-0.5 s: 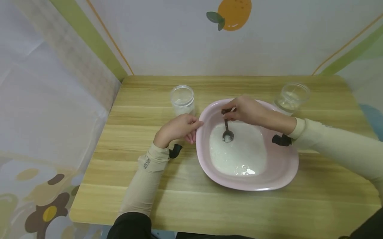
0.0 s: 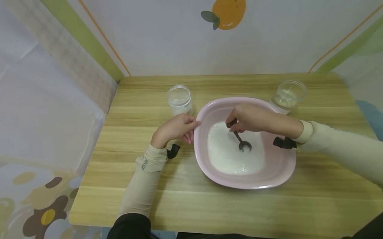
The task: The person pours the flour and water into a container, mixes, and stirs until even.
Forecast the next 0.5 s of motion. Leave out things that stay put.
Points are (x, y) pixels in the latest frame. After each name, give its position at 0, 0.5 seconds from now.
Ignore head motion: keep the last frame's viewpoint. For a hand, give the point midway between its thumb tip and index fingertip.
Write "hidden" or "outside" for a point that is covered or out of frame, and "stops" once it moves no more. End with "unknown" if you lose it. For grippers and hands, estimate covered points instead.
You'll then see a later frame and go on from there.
small dark brown spoon: (239, 139) (212, 131)
right hand: (229, 132) (207, 121)

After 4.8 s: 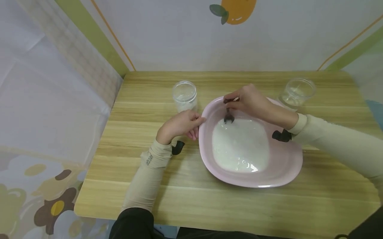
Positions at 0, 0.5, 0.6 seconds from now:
small dark brown spoon: (228, 112) (244, 128) (250, 131)
right hand: (222, 105) (235, 119) (240, 121)

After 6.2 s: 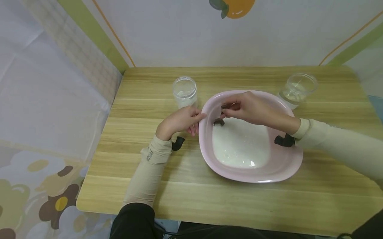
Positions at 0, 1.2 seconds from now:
small dark brown spoon: (220, 118) (232, 116)

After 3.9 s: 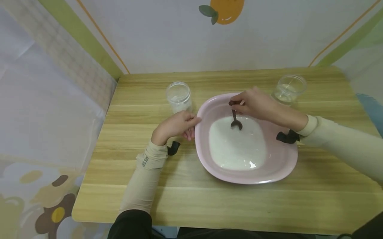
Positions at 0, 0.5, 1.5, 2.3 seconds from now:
small dark brown spoon: (234, 116) (252, 131) (249, 131) (236, 134)
right hand: (229, 109) (239, 123) (235, 129) (227, 125)

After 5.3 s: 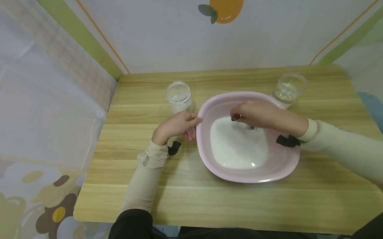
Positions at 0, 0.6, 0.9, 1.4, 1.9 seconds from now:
small dark brown spoon: (247, 124) (226, 127) (244, 139) (246, 122) (226, 133)
right hand: (232, 122) (224, 120) (234, 130) (233, 113) (224, 124)

